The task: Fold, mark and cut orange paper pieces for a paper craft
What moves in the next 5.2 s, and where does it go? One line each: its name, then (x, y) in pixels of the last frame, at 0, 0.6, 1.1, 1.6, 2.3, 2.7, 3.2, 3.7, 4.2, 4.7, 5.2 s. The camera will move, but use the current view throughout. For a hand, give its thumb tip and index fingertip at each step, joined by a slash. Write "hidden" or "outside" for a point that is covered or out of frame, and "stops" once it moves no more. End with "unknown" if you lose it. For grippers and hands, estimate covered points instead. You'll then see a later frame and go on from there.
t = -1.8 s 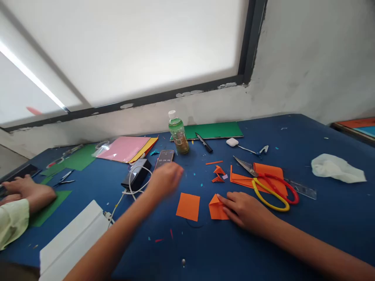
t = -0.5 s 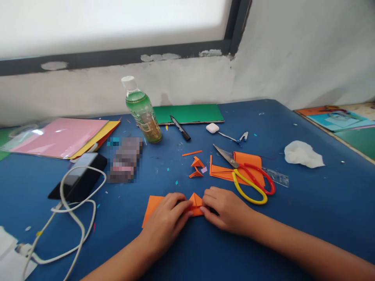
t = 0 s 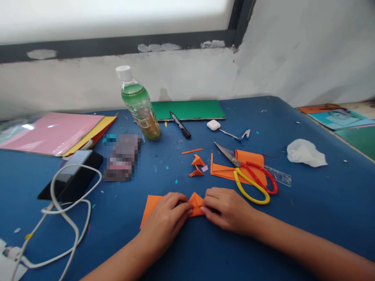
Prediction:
left hand: (190, 209)/(194, 208) (190, 210)/(194, 208) (190, 209)/(193, 210) (187, 223)/(201, 211) (179, 221)/(200, 218) (174, 226)/(190, 225) (192, 216)/(195, 213) unknown
right hand: (204, 207)/(206, 211) (203, 204)/(207, 209) (203, 202)/(206, 207) (204, 205)/(200, 205) (214, 216)/(207, 219) (223, 211)/(217, 218) (208, 219)/(206, 214) (202, 213)/(204, 212) (203, 206)/(205, 211) (200, 205)/(203, 212) (203, 207)/(204, 209)

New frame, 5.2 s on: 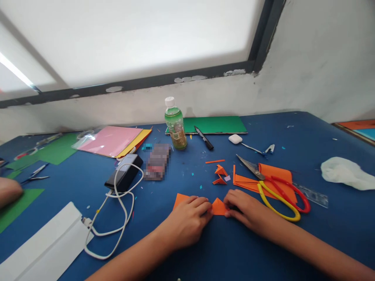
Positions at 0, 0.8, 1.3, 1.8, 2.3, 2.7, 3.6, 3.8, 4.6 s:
left hand: (209, 219)/(215, 215) (169, 155)/(153, 144) (184, 172)/(181, 160) unknown
right hand: (228, 211)/(229, 212) (231, 213)/(231, 214) (232, 214)/(231, 214) (231, 216)/(231, 216) (232, 216)/(229, 216) (232, 216)/(229, 216) (227, 205)/(228, 208) (225, 202)/(225, 204) (225, 209)/(229, 207)

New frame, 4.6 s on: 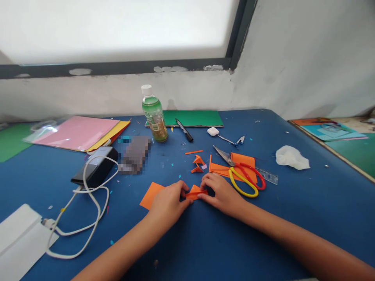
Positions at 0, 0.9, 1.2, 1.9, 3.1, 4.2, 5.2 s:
folded orange paper piece: (196, 193) (199, 199) (199, 199) (199, 201) (200, 203) (199, 206) (209, 224)
left hand: (189, 200)/(187, 195) (191, 198)/(195, 199) (191, 202)/(194, 203) (192, 192)/(192, 193) (191, 203)/(195, 200) (193, 200)/(193, 203) (212, 220)/(208, 209)
right hand: (199, 195)/(203, 192) (206, 199)/(201, 200) (209, 201)/(203, 203) (208, 194)/(204, 194) (206, 200)/(205, 199) (203, 201)/(201, 197) (204, 219)/(208, 200)

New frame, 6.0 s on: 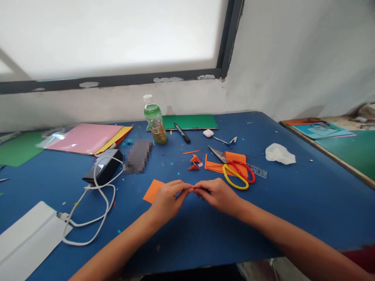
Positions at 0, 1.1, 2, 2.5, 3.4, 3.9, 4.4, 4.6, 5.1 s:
folded orange paper piece: (193, 190) (198, 153) stops
orange paper square: (154, 191) (159, 186) (189, 181) (190, 185) (192, 190) (191, 197) stops
left hand: (192, 190)/(196, 191) (161, 188)/(161, 174) (191, 188)/(189, 184) (188, 182)/(190, 189) (189, 186)/(191, 190) (187, 194)/(185, 201) (187, 194)/(186, 200) (187, 200)/(188, 201) (186, 205)/(188, 198)
right hand: (195, 191)/(194, 197) (206, 169)/(200, 163) (189, 218)/(186, 192) (194, 186)/(194, 188) (196, 185)/(201, 195) (193, 191)/(199, 195) (192, 190)/(197, 194) (193, 191)/(194, 187) (194, 210)/(190, 205)

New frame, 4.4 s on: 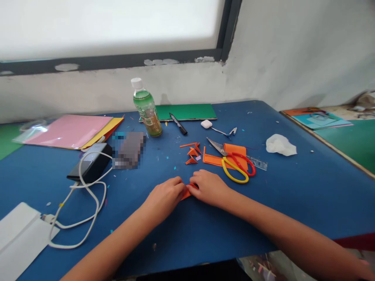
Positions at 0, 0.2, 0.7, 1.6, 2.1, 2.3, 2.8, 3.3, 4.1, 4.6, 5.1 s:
left hand: (184, 191)/(183, 197) (184, 197)/(185, 197) (183, 203)/(185, 195) (181, 195)/(183, 195) (191, 190)/(194, 191) (194, 192)/(193, 195) (195, 197)/(194, 193) (190, 189)/(190, 183) (181, 186)/(177, 188) (180, 186)/(180, 177) (183, 192)/(186, 193)
right hand: (189, 187)/(195, 190) (190, 187)/(191, 183) (192, 207)/(188, 202) (197, 194)/(193, 190) (198, 184)/(193, 185) (196, 189)/(193, 186) (194, 192)/(193, 184) (199, 185)/(190, 175) (194, 183)/(186, 174) (192, 184)/(189, 182) (192, 189)/(188, 189)

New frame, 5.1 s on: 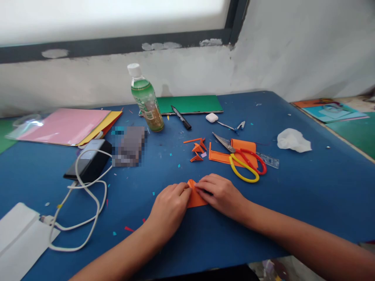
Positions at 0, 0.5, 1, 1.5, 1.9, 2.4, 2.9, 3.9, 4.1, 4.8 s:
left hand: (188, 193)/(192, 193) (188, 192)/(192, 190) (191, 191)/(195, 189) (189, 193)/(193, 189) (187, 193)/(191, 192) (188, 193)/(192, 191) (190, 195)/(192, 195) (188, 202)/(196, 189) (187, 201)/(196, 190) (197, 208)/(198, 192)
right hand: (199, 189)/(194, 189) (200, 190)/(191, 188) (199, 190)/(192, 187) (198, 191)/(193, 187) (199, 190)/(193, 187) (199, 191)/(193, 188) (197, 191)/(193, 188) (199, 200)/(191, 186) (200, 201)/(190, 186) (201, 203)/(197, 196)

